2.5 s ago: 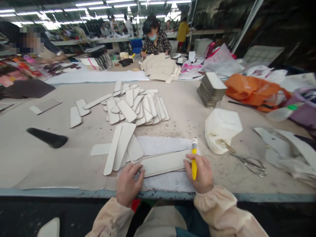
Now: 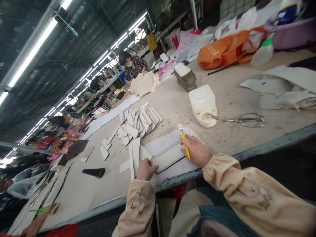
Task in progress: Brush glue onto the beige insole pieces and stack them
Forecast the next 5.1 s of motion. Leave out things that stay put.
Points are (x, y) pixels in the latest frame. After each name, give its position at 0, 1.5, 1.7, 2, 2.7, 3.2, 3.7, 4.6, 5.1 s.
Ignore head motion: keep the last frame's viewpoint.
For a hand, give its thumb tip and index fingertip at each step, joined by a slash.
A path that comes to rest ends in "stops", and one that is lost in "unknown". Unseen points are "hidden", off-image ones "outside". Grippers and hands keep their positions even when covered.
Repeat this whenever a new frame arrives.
yellow-handled glue brush: (185, 142) hidden (186, 143) (187, 145) (193, 145) (197, 146) (199, 147) (196, 146) (195, 146)
beige insole piece with white liner: (168, 158) (164, 147) (160, 148) (157, 143) (161, 143) (162, 141) (164, 145) (161, 144) (161, 146)
left hand: (156, 166)/(152, 165) (140, 132)/(144, 131) (140, 133)/(143, 131) (139, 133)/(139, 132) (147, 137)/(147, 135) (148, 136)/(149, 134) (134, 135)/(140, 132) (134, 136)/(137, 133) (137, 136)/(141, 135)

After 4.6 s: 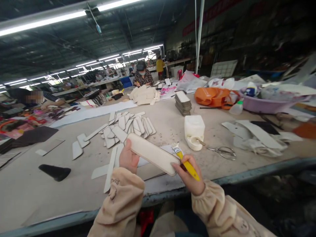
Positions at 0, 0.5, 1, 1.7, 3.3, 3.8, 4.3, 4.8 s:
yellow-handled glue brush: (187, 164) (186, 164) (186, 165) (179, 167) hidden (179, 169) (182, 168) (196, 175)
beige insole piece with white liner: (153, 154) (154, 156) (148, 155) (140, 156) (132, 151) (124, 137) (118, 126) hidden
left hand: (129, 139)/(132, 137) (133, 140)/(137, 140) (145, 150)/(145, 148) (124, 143)/(124, 143) (131, 147)/(133, 147) unknown
right hand: (174, 165)/(183, 163) (175, 165)/(183, 164) (175, 166)/(184, 167) (168, 169)/(176, 169) unknown

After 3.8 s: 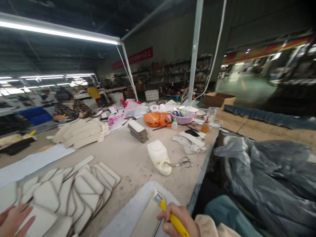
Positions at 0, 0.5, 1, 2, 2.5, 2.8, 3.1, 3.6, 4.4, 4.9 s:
yellow-handled glue brush: (172, 217) (173, 211) (185, 208) (185, 207) (195, 197) (186, 202) (184, 203) outside (163, 197) outside
beige insole piece with white liner: outside (46, 228) hidden hidden hidden hidden hidden hidden hidden hidden
white insole liner strip: outside outside outside outside (147, 223) (139, 234) outside outside stops
right hand: (165, 225)/(168, 220) (168, 222)/(169, 220) (181, 209)/(176, 205) (183, 212)/(178, 206) (192, 198)/(186, 192) (185, 206)/(178, 201) (183, 204)/(177, 203) outside (159, 198)/(160, 197) outside

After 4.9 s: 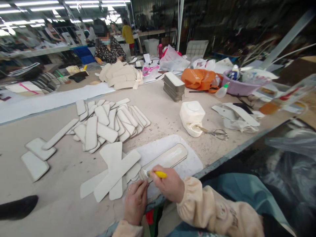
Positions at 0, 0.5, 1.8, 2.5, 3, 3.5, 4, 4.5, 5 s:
yellow-handled glue brush: (156, 174) (184, 157) (173, 164) (178, 164) (176, 162) (178, 158) (199, 153) (200, 148) (190, 152)
white insole liner strip: (118, 175) (118, 175) (118, 175) (118, 175) (118, 175) (118, 175) (120, 171) (118, 173) (177, 176)
left hand: (146, 186)/(149, 181) (146, 185)/(149, 183) (147, 186)/(148, 182) (147, 186)/(148, 183) (146, 185)/(149, 183) (147, 186)/(150, 183) (122, 181)/(115, 172) (115, 178)/(110, 175) (163, 178)/(162, 180)
right hand: (152, 174)/(152, 176) (180, 156)/(179, 157) (174, 164)/(174, 165) (178, 166)/(177, 167) (174, 161)/(175, 162) (175, 154)/(174, 159) (194, 153)/(191, 149) (197, 151)/(192, 144) (187, 168)/(189, 158)

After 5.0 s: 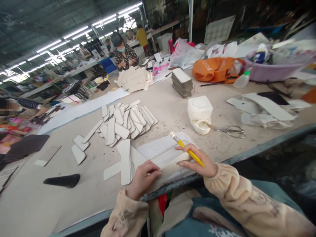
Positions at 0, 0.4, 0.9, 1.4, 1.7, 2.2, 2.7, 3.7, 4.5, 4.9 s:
yellow-handled glue brush: (187, 149) (195, 143) (193, 144) (191, 146) (192, 145) (193, 144) (192, 145) (187, 150) (194, 142) (198, 119)
white insole liner strip: (168, 169) (170, 151) (170, 153) (169, 155) (168, 154) (168, 155) (168, 154) (168, 154) (170, 154) (174, 153)
beige insole piece: (165, 159) (165, 159) (165, 159) (165, 159) (165, 159) (165, 159) (165, 159) (165, 159) (169, 155) (173, 151)
left hand: (161, 171)/(160, 173) (148, 165)/(147, 162) (150, 177)/(151, 172) (150, 177)/(152, 170) (150, 176)/(152, 170) (150, 176)/(152, 170) (150, 176)/(153, 170) (151, 175)/(153, 169) (151, 176)/(152, 170) (166, 160)/(158, 140)
right hand: (182, 164)/(186, 155) (186, 148)/(191, 144) (185, 148)/(189, 144) (184, 151)/(188, 146) (184, 150)/(188, 145) (188, 146)/(189, 145) (188, 146)/(189, 145) (184, 156)/(184, 152) (188, 146)/(190, 143) (185, 130)/(192, 120)

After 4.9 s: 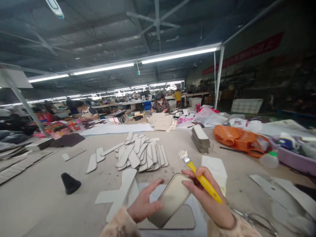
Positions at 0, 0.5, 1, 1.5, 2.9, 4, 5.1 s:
yellow-handled glue brush: (201, 177) (215, 178) (233, 183) (232, 188) (221, 183) (219, 183) (202, 184)
white insole liner strip: (171, 199) (198, 217) (217, 231) (218, 235) (206, 225) (205, 235) (188, 222)
beige insole piece: (171, 200) (202, 217) (222, 232) (223, 236) (208, 225) (207, 235) (189, 222)
left hand: (163, 207)/(162, 182) (194, 209)/(199, 214) (211, 215)/(218, 223) (212, 221)/(217, 226) outside outside (187, 217)/(193, 223)
right hand: (187, 182)/(196, 176) (203, 179)/(211, 178) (219, 182)/(227, 183) (219, 187)/(228, 189) (207, 182)/(217, 182) (205, 181)/(214, 182) (189, 188)/(199, 183)

